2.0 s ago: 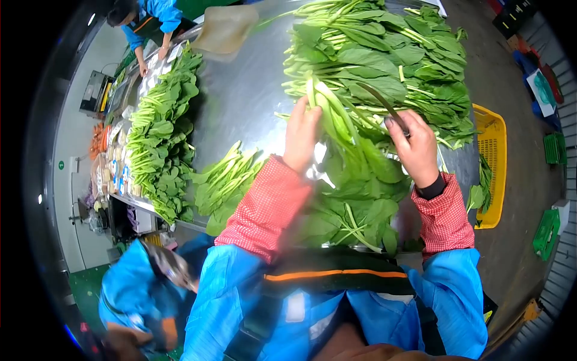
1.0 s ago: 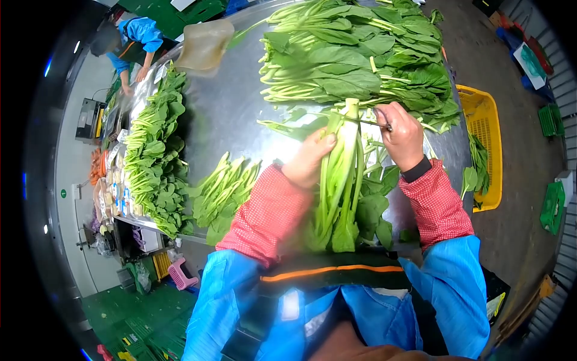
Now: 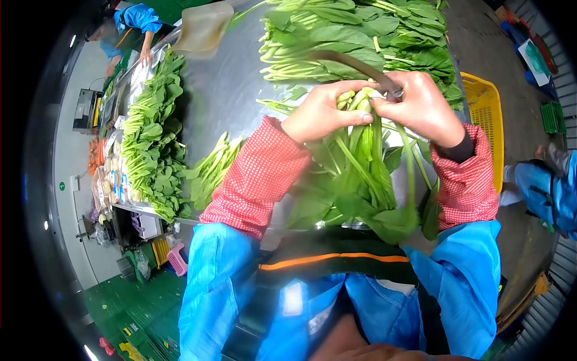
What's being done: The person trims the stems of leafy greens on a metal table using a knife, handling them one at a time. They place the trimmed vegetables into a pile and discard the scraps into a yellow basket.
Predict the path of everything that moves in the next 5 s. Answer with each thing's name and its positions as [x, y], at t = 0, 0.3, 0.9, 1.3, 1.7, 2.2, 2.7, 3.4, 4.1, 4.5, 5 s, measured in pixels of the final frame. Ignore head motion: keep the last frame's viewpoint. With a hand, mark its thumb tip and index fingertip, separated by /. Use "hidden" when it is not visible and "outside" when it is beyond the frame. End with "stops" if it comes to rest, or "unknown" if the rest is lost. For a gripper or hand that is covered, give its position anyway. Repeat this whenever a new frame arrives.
curved knife: [361, 67] [415, 65] [362, 103] [292, 109] [283, 98] [345, 90] [426, 101] [490, 120] [457, 50] [434, 18] [444, 44]
thick-stemmed bunch of greens: [359, 153] [340, 128] [195, 113] [181, 154] [202, 143] stops
heap of loose leaves: [338, 194] [338, 194] [338, 194] [338, 194] [338, 194] [338, 194] [368, 180] [479, 147] hidden hidden [486, 163]
thin leafy sprig: [278, 106] [278, 106] [278, 106] [278, 106] [278, 106] [301, 136] [244, 164] [245, 174] hidden hidden hidden
large armful of leafy greens: [417, 56] [417, 56] [417, 56] [417, 56] [417, 56] [417, 56] [417, 56] [417, 56] [417, 56] [417, 58] [420, 73]
left hand: [368, 120]/[372, 88] [311, 77]/[319, 63] [155, 62]/[168, 43] [221, 127]/[217, 112] [244, 126]/[231, 115] [289, 109]/[296, 107] [259, 164]/[252, 156] [305, 147]/[306, 140] [388, 68]/[395, 86] [410, 59]/[407, 76] [404, 80]/[409, 83]
right hand: [377, 102]/[382, 90] [413, 93]/[414, 88] [364, 112]/[373, 101] [299, 120]/[305, 108] [294, 109]/[298, 106] [340, 112]/[342, 111] [330, 192]/[328, 169] [484, 131]/[493, 122] [424, 7]/[445, 6] [429, 27]/[435, 29] [443, 63]/[449, 63]

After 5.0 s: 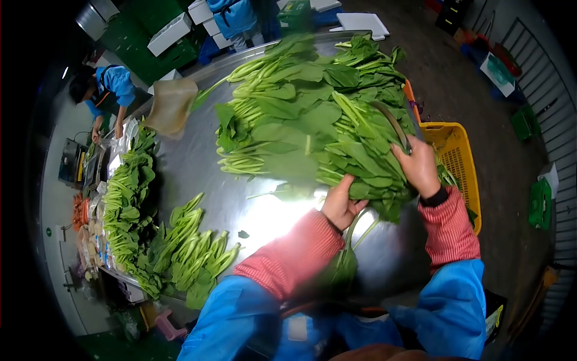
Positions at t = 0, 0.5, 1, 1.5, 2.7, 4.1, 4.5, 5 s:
curved knife: [392, 122] [344, 284] hidden hidden [472, 212] hidden hidden [428, 224]
large armful of leafy greens: [370, 158] [326, 242] [289, 226] stops
slender handful of leafy stalks: hidden [397, 170] [397, 170] [432, 190] [446, 262] [346, 269] [374, 277] [397, 274]
left hand: [352, 171]/[359, 171] [287, 261]/[293, 242] [248, 243]/[238, 225] [322, 259]/[320, 245] [442, 236]/[429, 207] [349, 242]/[345, 240] [379, 240]/[374, 231] [407, 245]/[400, 230]
right hand: [391, 146]/[399, 141] [336, 292]/[340, 286] [350, 304]/[373, 300] [401, 217]/[401, 206] [460, 233]/[459, 227] [402, 216]/[406, 208] [384, 220]/[391, 207] [431, 236]/[433, 231]

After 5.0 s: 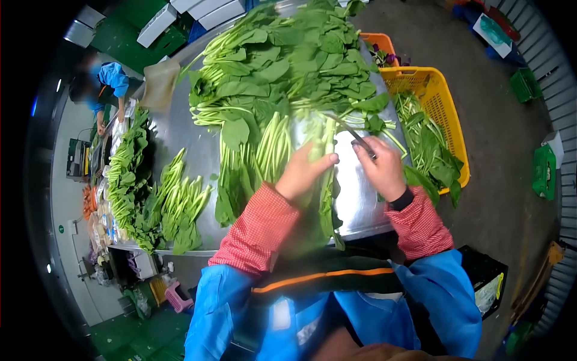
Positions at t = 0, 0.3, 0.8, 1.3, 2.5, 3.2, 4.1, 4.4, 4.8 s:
curved knife: [352, 134] [370, 137] [364, 121] [369, 109] [320, 122] [371, 117] [354, 66] [421, 86] [316, 160]
slender handful of leafy stalks: [325, 190] [330, 195] [324, 201] [306, 200] [283, 196] [315, 183] [324, 105] [289, 118] [268, 189]
left hand: [334, 157]/[330, 145] [344, 168]/[345, 151] [346, 169]/[345, 164] [332, 153]/[323, 137] [304, 161]/[290, 137] [327, 153]/[328, 135] [348, 108]/[348, 76] [306, 82]/[305, 66] [292, 162]/[290, 157]
right hand: [358, 147]/[362, 142] [382, 145]/[382, 141] [357, 156]/[359, 154] [357, 147]/[360, 149] [312, 149]/[324, 142] [365, 137]/[366, 132] [362, 90]/[366, 79] [403, 95]/[412, 89] [318, 172]/[331, 173]

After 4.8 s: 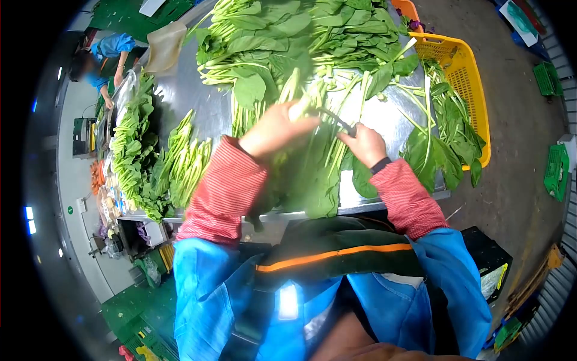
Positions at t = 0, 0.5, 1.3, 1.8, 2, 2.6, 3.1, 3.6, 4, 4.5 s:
curved knife: [339, 121] [360, 110] [364, 88] [368, 99] [345, 91] [323, 96] [405, 103] [380, 93] [343, 82] [318, 84]
slender handful of leafy stalks: [288, 153] [320, 166] [332, 157] [223, 168] [191, 185] [196, 182] [196, 182] hidden hidden hidden
pale-stemmed handful of greens: hidden hidden hidden hidden hidden [307, 147] [346, 160] [363, 152] [290, 169] [297, 151]
left hand: [317, 122]/[313, 117] [349, 140]/[344, 122] [357, 135]/[353, 103] [218, 155]/[217, 139] [215, 166]/[198, 152] [315, 116]/[304, 101] [351, 113]/[356, 107] [377, 146]/[366, 109] [298, 128]/[301, 128] [311, 115]/[304, 98]
right hand: [342, 135]/[356, 137] [368, 128]/[372, 123] [366, 121]/[371, 115] [374, 129]/[379, 126] [348, 114]/[358, 100] [322, 121]/[328, 112] [403, 112]/[405, 109] [381, 127]/[381, 121] [342, 103]/[355, 92] [318, 107]/[324, 101]

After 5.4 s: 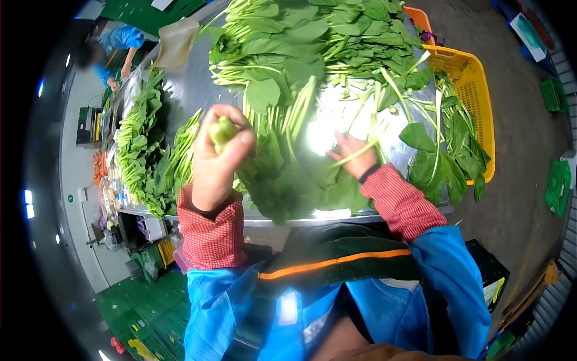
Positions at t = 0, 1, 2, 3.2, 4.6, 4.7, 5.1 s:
curved knife: hidden [349, 66] [377, 90] [387, 84] [334, 105] [344, 113] [365, 123]
pale-stemmed handful of greens: [248, 162] [261, 153] [357, 144] [333, 150] [189, 179] [189, 179] hidden
left hand: [250, 133]/[240, 121] [279, 129]/[275, 117] [367, 139]/[358, 112] [358, 126]/[357, 91] [270, 149]/[251, 129] [270, 133]/[253, 114] [315, 115]/[312, 109]
right hand: [332, 153]/[340, 138] [332, 96]/[338, 90] [379, 120]/[379, 111] [379, 105]/[381, 92] [325, 132]/[328, 123] [333, 138]/[336, 127] [363, 143]/[366, 136]

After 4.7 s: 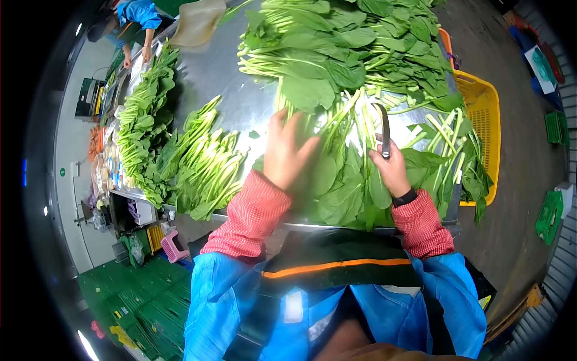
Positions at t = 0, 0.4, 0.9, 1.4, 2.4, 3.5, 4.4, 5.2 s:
curved knife: [385, 128] [404, 141] [422, 130] [380, 118] [446, 106] [345, 109] [373, 113] [442, 121]
small handful of leafy stalks: hidden [351, 156] [375, 183] [349, 175] [365, 172] [316, 180] [345, 167] [390, 163]
left hand: [314, 136]/[299, 113] [359, 125]/[356, 119] [384, 141]/[384, 136] [366, 140]/[364, 141] [385, 139]/[372, 111] [290, 133]/[298, 128] [354, 126]/[347, 119] [401, 138]/[400, 119]
right hand: [371, 151]/[374, 140] [400, 160]/[402, 153] [424, 144]/[424, 142] [381, 141]/[389, 140] [428, 132]/[428, 135] [339, 124]/[349, 125] [375, 137]/[380, 135] [441, 134]/[442, 131]

